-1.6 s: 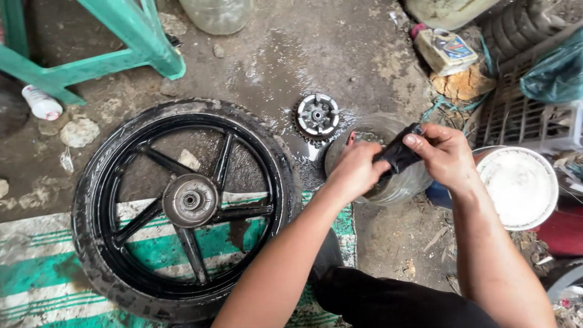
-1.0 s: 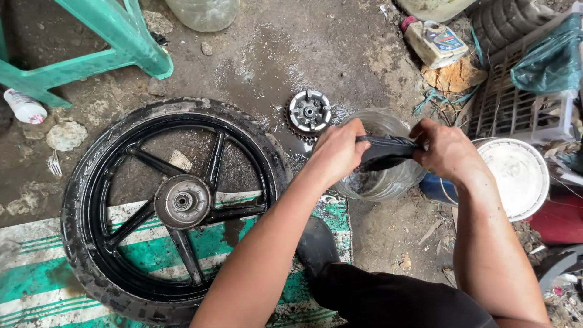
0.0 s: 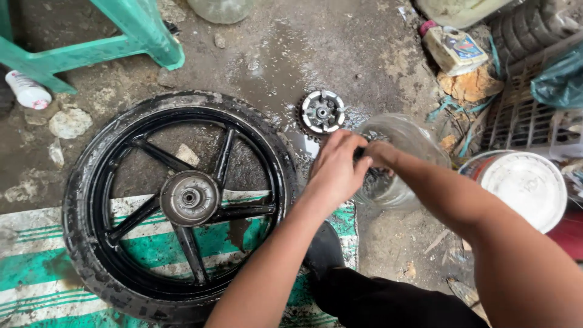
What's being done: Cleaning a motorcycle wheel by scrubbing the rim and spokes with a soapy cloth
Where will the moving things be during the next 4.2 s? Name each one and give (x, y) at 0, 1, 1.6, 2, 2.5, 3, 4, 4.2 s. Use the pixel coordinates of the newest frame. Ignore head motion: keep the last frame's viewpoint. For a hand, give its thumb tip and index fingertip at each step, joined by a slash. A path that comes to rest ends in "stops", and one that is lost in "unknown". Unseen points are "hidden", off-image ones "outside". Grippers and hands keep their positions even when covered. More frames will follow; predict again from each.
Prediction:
black wet cloth: (360, 153) (368, 149) (390, 164) (415, 155) (451, 144) (430, 162) (466, 128) (393, 126)
left hand: (367, 162)/(365, 148) (336, 195)/(333, 181) (344, 208)/(345, 193) (346, 197)/(348, 182) (412, 157)/(405, 140) (416, 138)/(396, 148) (379, 178)/(381, 166) (214, 226)/(212, 215)
right hand: (362, 167)/(369, 163) (374, 160)/(371, 151) (409, 162)/(392, 154) (356, 184)/(363, 183) (493, 128)/(480, 122) (444, 134)/(437, 142) (464, 115)/(466, 108) (378, 131)/(377, 106)

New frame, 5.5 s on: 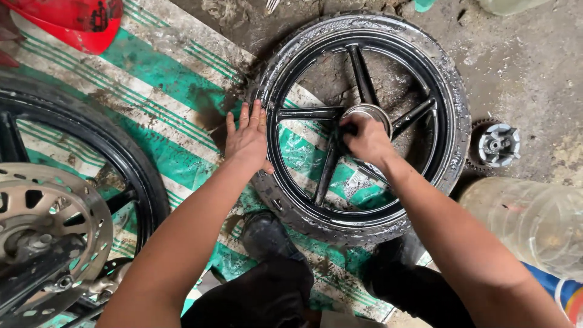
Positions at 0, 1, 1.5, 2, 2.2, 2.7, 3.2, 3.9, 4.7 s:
black wet cloth: (344, 135) (356, 117) (362, 108) (377, 142) (371, 145) (379, 130) (374, 147) (362, 119) (372, 142)
right hand: (345, 142)/(341, 128) (361, 168)/(354, 157) (361, 124)/(358, 120) (386, 144)/(379, 133) (377, 129)/(370, 124) (383, 131)/(383, 122) (359, 157)/(379, 146) (373, 121)/(363, 114) (381, 130)/(365, 116)

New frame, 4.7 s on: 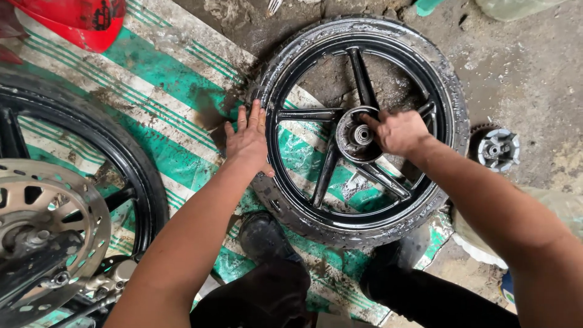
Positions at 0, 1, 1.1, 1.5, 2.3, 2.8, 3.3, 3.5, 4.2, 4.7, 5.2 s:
black wet cloth: (372, 146) (348, 146) (354, 156) (356, 149) (392, 135) (375, 133) (367, 129) (385, 122) (373, 139) (374, 141) (381, 127)
right hand: (380, 134)/(365, 120) (339, 157)/(358, 164) (352, 163)/(368, 165) (364, 163)/(371, 170) (427, 107)/(431, 111) (383, 140)/(380, 126) (362, 147)/(359, 134) (376, 140)/(376, 131) (377, 154)/(374, 147) (380, 151)/(372, 137) (379, 146)/(373, 129)

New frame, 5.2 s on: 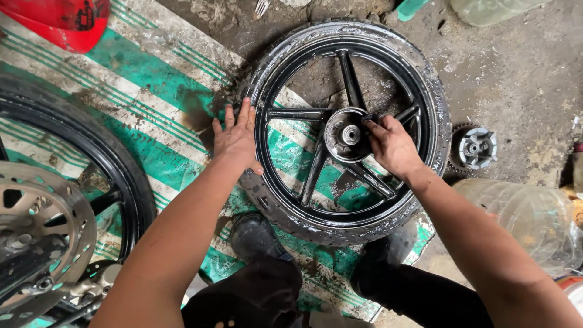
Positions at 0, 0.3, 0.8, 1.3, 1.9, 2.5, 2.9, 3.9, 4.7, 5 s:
black wet cloth: (368, 124) (362, 138) (361, 134) (357, 138) (359, 122) (340, 148) (373, 121) (334, 132) (330, 121) (340, 129)
right hand: (367, 142)/(361, 127) (354, 153)/(353, 136) (354, 151)/(354, 134) (360, 155)/(350, 143) (362, 134)/(360, 124) (328, 162)/(343, 168) (368, 134)/(381, 129) (337, 138)/(341, 131) (331, 139)/(340, 126) (350, 151)/(338, 150)

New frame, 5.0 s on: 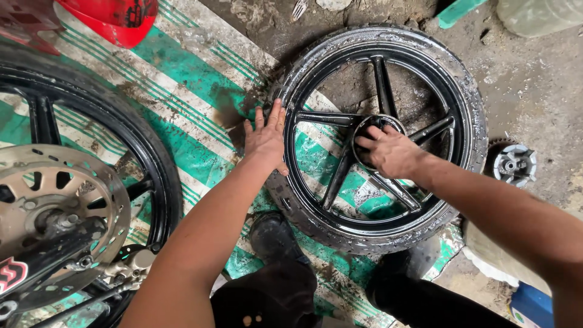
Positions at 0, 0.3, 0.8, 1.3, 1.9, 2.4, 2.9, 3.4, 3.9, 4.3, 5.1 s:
black wet cloth: (369, 135) (382, 143) (390, 147) (379, 119) (377, 157) (380, 128) (392, 135) (392, 135) (386, 139) stops
right hand: (378, 158)/(365, 156) (391, 146)/(396, 141) (381, 154)/(379, 158) (377, 146)/(377, 135) (405, 166)/(397, 163) (372, 161)/(368, 142) (403, 144)/(403, 127) (390, 145)/(389, 124) (385, 146)/(381, 132) (385, 145)/(386, 137) (377, 139)/(379, 135)

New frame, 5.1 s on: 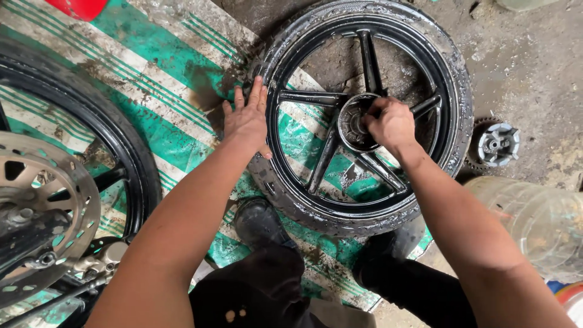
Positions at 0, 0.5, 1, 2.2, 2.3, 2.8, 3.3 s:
black wet cloth: (373, 117) (378, 110) (402, 127) (485, 194) (489, 197) outside outside
left hand: (270, 157)/(262, 89) (271, 158)/(263, 90) (270, 159)/(264, 87) (487, 256)/(480, 229) (488, 260)/(481, 233) (538, 278)/(522, 253) outside
right hand: (366, 119)/(368, 115) (380, 130)/(376, 126) (420, 144)/(413, 136) (467, 202)/(463, 200) (463, 203)/(469, 202) outside outside

